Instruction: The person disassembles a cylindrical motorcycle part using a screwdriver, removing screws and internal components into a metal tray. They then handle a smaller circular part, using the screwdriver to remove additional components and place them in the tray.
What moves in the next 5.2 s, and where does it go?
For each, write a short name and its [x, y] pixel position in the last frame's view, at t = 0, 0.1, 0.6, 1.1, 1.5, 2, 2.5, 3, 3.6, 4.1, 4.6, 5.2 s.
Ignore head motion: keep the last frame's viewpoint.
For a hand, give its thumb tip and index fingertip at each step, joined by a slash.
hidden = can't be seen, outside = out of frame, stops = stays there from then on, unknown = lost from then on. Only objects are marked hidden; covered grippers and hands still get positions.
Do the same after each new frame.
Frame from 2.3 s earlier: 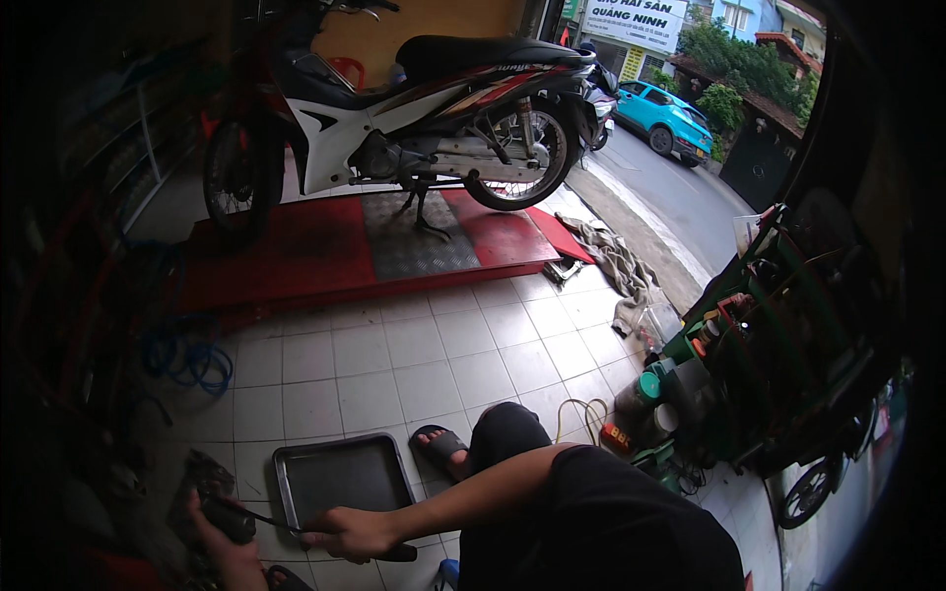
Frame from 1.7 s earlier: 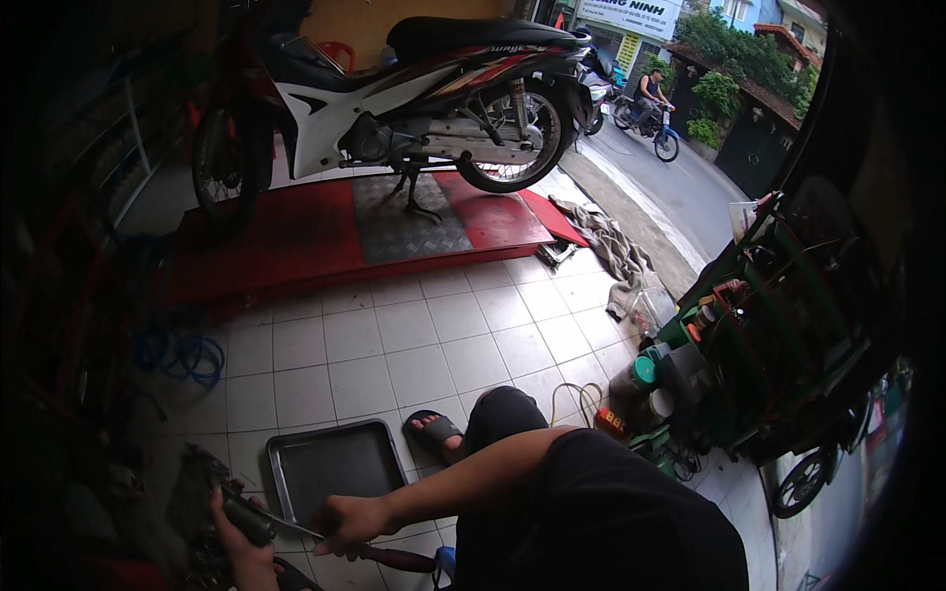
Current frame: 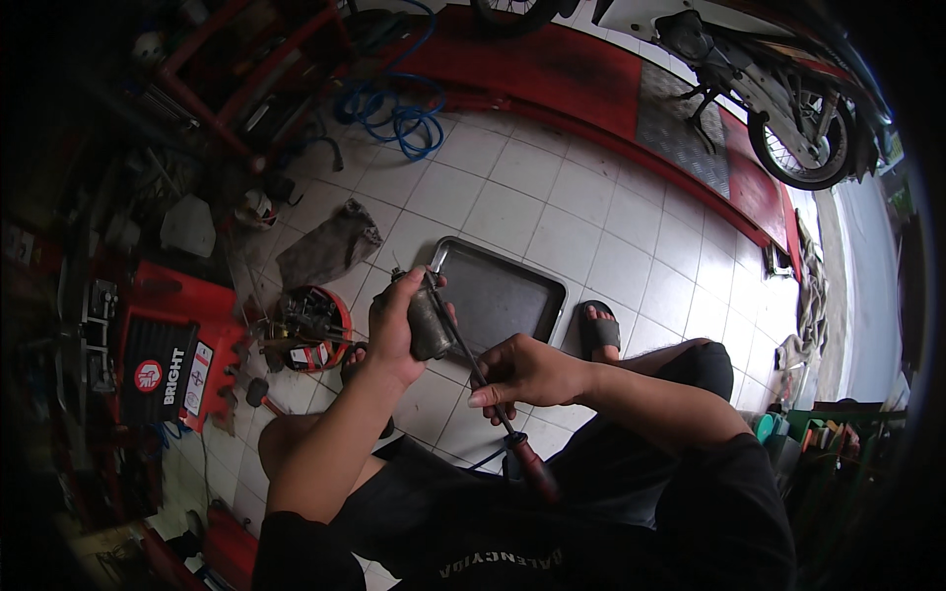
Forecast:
long red-handled screwdriver: [489, 392] [481, 390] [481, 386] [495, 383] [495, 384] [491, 384] [489, 382] [504, 340] [524, 306] [522, 313] [523, 312] [535, 297]
cylindrical metal motor housing: [427, 327] [426, 327] [423, 324] [423, 321] [428, 323] [429, 321] [430, 320] [429, 318] [459, 337] [456, 343] [457, 342] [442, 324]
round metal motor end cap: [409, 291] [409, 290] [406, 287] [405, 286] [410, 286] [409, 284] [409, 283] [408, 281] [438, 295] [436, 300] [434, 301] [419, 284]
small dark screw: hidden hidden hidden hidden hidden hidden hidden hidden [474, 300] [470, 307] [469, 306] [462, 359]
left hand: [413, 271]/[426, 271] [413, 271]/[426, 272] [408, 268]/[421, 269] [408, 267]/[419, 267] [414, 270]/[424, 268] [416, 268]/[425, 269] [416, 267]/[423, 266] [418, 263]/[426, 262] [464, 289]/[459, 276] [460, 291]/[455, 280] [459, 292]/[455, 281] [437, 269]/[440, 265]
right hand: [473, 396]/[477, 399] [469, 389]/[462, 394] [467, 379]/[465, 395] [472, 385]/[473, 383] [475, 397]/[491, 394] [480, 395]/[490, 389] [481, 391]/[491, 385] [494, 346]/[489, 347] [482, 312]/[480, 308] [479, 315]/[474, 317] [477, 315]/[474, 315] [493, 291]/[490, 296]

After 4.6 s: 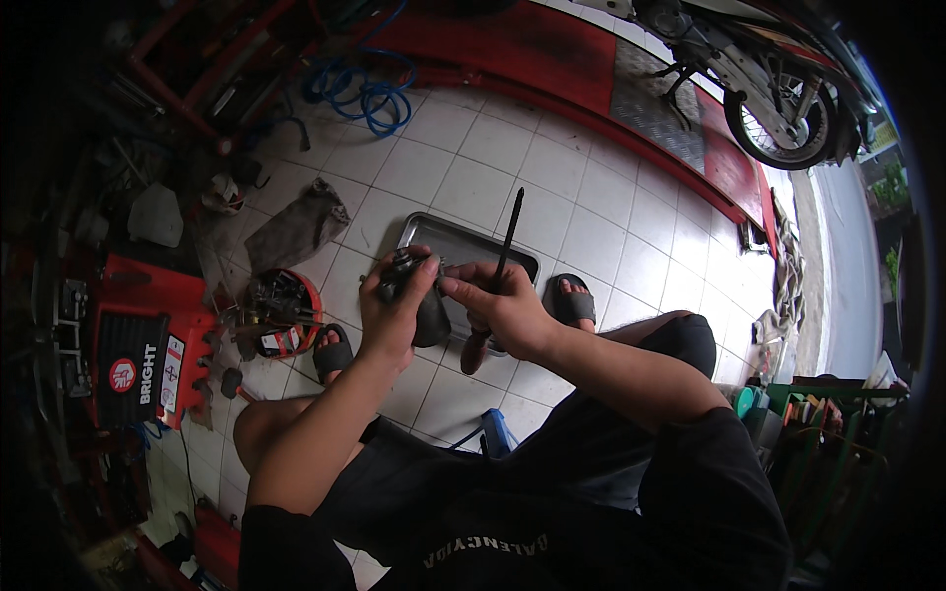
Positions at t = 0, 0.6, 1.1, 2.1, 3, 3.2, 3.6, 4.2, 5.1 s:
long red-handled screwdriver: [497, 282] [509, 266] [518, 287] [476, 369] [523, 348] [530, 326] [500, 233] [460, 246] [455, 225]
cylindrical metal motor housing: [429, 316] [412, 298] [337, 307] [272, 317] [304, 285] [309, 281] [305, 277] [398, 281] [405, 285]
round metal motor end cap: [404, 273] [387, 257] [308, 271] [248, 277] [280, 243] [281, 245] [279, 241] [377, 239] [358, 258]
small dark screw: [440, 276] [462, 308] [480, 334] stops
left hand: [429, 263]/[425, 253] [406, 239]/[408, 237] [306, 248]/[325, 243] [226, 269]/[258, 264] [261, 232]/[288, 233] [261, 229]/[292, 231] [247, 224]/[294, 220] [370, 233]/[380, 210] [368, 261]/[378, 202]
right hand: [449, 286]/[445, 287] [464, 262]/[462, 267] [499, 308]/[509, 316] [478, 368]/[481, 370] [503, 354]/[514, 348] [507, 322]/[514, 323] [478, 254]/[488, 252] [414, 319]/[432, 267] [416, 322]/[434, 275]

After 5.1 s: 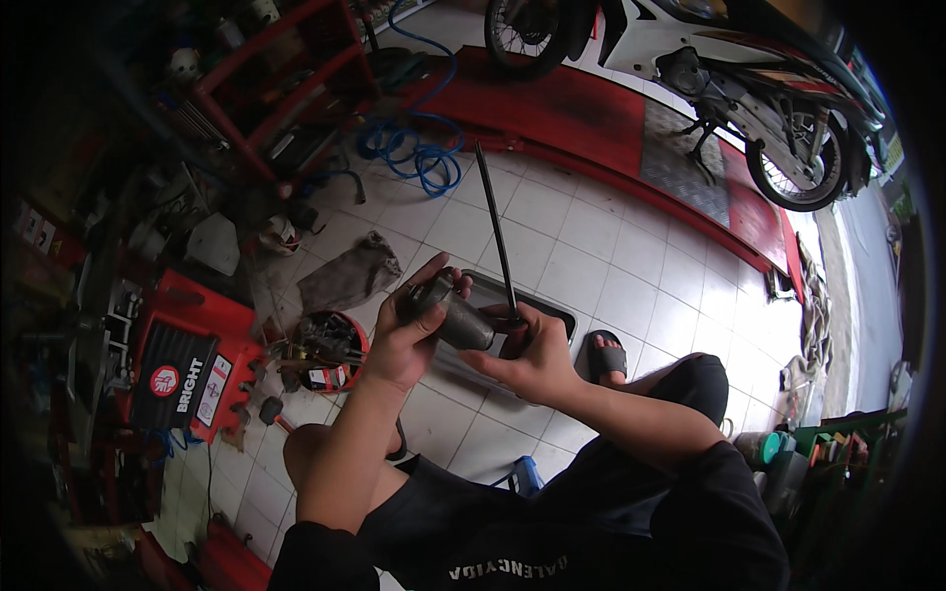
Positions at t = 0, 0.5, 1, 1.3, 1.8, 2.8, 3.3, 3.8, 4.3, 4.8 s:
long red-handled screwdriver: [507, 278] [509, 283] [569, 279] [558, 280] [546, 293] [565, 278] [575, 262] [570, 264] [560, 267] [553, 273]
cylindrical metal motor housing: [464, 325] [478, 341] [514, 319] [508, 336] [514, 353] [530, 318] [540, 299] [539, 301] [531, 312] [519, 328]
round metal motor end cap: [427, 300] [379, 281] [415, 323] [442, 345] [453, 420] [418, 388] [307, 291] [293, 285] [340, 287] [459, 358]
motor armature with shaft: hidden [435, 323] [475, 301] [467, 330] [475, 361] [486, 316] [498, 294] [496, 298] [484, 310] [480, 329]
left hand: [438, 302]/[444, 256] [349, 258]/[369, 250] [402, 281]/[428, 278] [450, 308]/[467, 325] [467, 348]/[488, 362] [372, 322]/[428, 329] [274, 287]/[274, 244] [255, 283]/[258, 239] [297, 275]/[310, 224] [467, 321]/[476, 349]
right hand: [471, 357]/[487, 319] [487, 372]/[502, 335] [528, 343]/[531, 315] [525, 356]/[524, 328] [535, 344]/[536, 343] [556, 301]/[543, 317] [567, 281]/[550, 302] [565, 282]/[552, 305] [558, 296]/[537, 309] [542, 317]/[535, 318]

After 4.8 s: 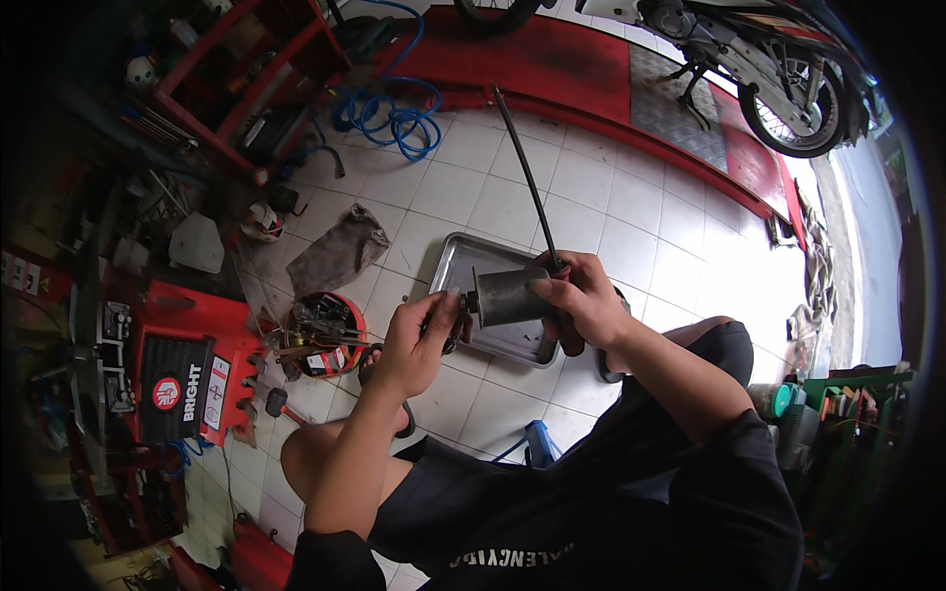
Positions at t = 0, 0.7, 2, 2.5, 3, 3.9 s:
long red-handled screwdriver: [545, 232] [555, 238] [571, 229] [574, 249] [536, 235] [494, 281]
cylindrical metal motor housing: [513, 295] [523, 318] [545, 317] [546, 315] [492, 300] [456, 309]
round metal motor end cap: [451, 335] [461, 365] [472, 371] [472, 370] hidden hidden
motor armature with shaft: [470, 301] [482, 331] [502, 329] [502, 321] [460, 289] [476, 306]
left hand: [454, 294]/[469, 323] [461, 324]/[482, 354] [481, 326]/[508, 348] [488, 333]/[500, 339] [505, 330]/[493, 277] [454, 323]/[453, 282]
right hand: [538, 283]/[530, 283] [541, 311]/[541, 302] [572, 323]/[567, 295] [574, 288]/[557, 299] [530, 276]/[517, 270] [494, 310]/[515, 319]

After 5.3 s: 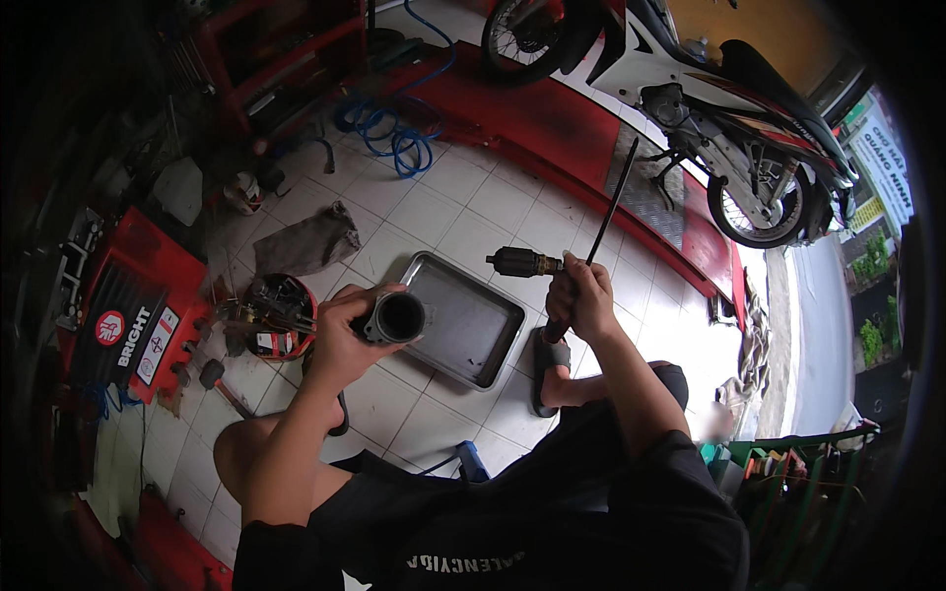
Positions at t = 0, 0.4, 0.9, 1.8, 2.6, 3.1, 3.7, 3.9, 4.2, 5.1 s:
long red-handled screwdriver: [596, 247] [520, 284] [497, 304] [481, 314] [429, 238] [457, 284] [443, 296] [472, 290] [562, 237] [559, 255]
cylindrical metal motor housing: [395, 318] [398, 329] [391, 318] [359, 243] [376, 260] [441, 300] [437, 319] [444, 315] stops
round metal motor end cap: hidden hidden hidden hidden [372, 305] [381, 306] [359, 281] [368, 278] [388, 259] [466, 278]
motor armature with shaft: [522, 263] [506, 298] [485, 321] [459, 300] hidden hidden hidden [464, 303] stops
left hand: [409, 337]/[402, 298] [415, 348]/[407, 287] [418, 341]/[401, 275] [382, 260]/[361, 240] [386, 248]/[384, 253] [360, 236]/[398, 257] [328, 231]/[366, 237] [355, 243]/[371, 238] [412, 260]/[388, 229] [468, 265]/[465, 254]
right hand: [570, 252]/[573, 288] [516, 290]/[523, 307] [494, 311]/[495, 323] [467, 309]/[470, 323] [387, 287]/[402, 259] [439, 307]/[450, 298] [435, 317]/[448, 307] [459, 311]/[467, 307] [552, 271]/[552, 258] [577, 268]/[548, 250]

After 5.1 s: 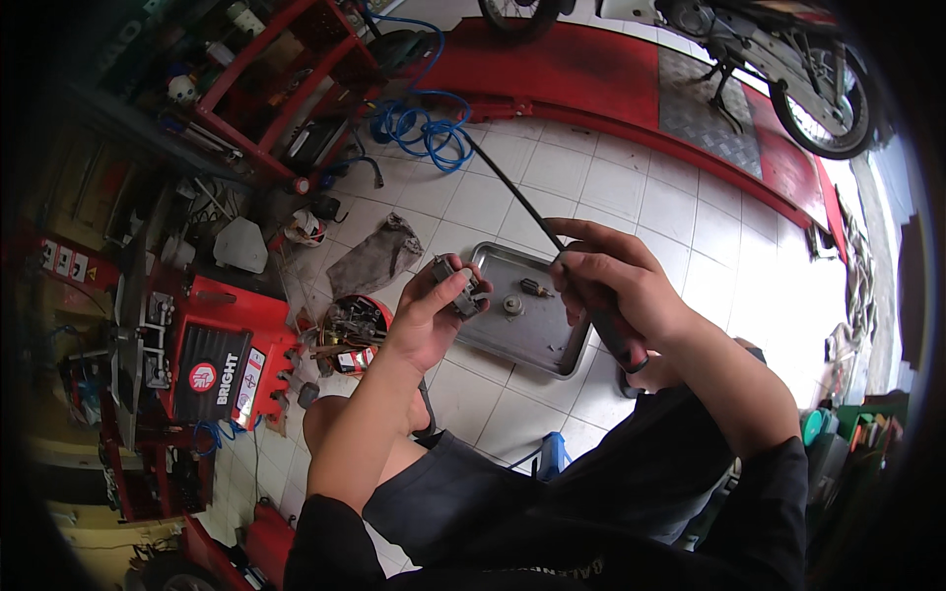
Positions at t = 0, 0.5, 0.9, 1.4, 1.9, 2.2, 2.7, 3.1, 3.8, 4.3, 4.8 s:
long red-handled screwdriver: [556, 242] [522, 263] [509, 301] [498, 330] [500, 337] [502, 342] [514, 337] [507, 342] [518, 357] [578, 300] [561, 318]
round metal motor end cap: [463, 290] [413, 281] [401, 298] [371, 319] [379, 321] hidden hidden hidden [442, 325] [432, 310] [446, 317]
left hand: [457, 277]/[459, 263] [384, 260]/[407, 251] [390, 271]/[402, 264] [391, 305]/[378, 288] [390, 306]/[379, 297] [394, 306]/[388, 301] [412, 316]/[409, 315] [413, 310]/[410, 304] [450, 318]/[448, 308] [460, 314]/[461, 293] [475, 324]/[474, 305]
right hand: [575, 256]/[548, 236] [522, 276]/[513, 295] [516, 313]/[519, 334] [531, 346]/[525, 338] [529, 351]/[520, 339] [528, 356]/[521, 353] [538, 349]/[537, 349] [514, 366]/[520, 359] [494, 373]/[521, 364] [560, 256]/[537, 235] [568, 289]/[520, 259]

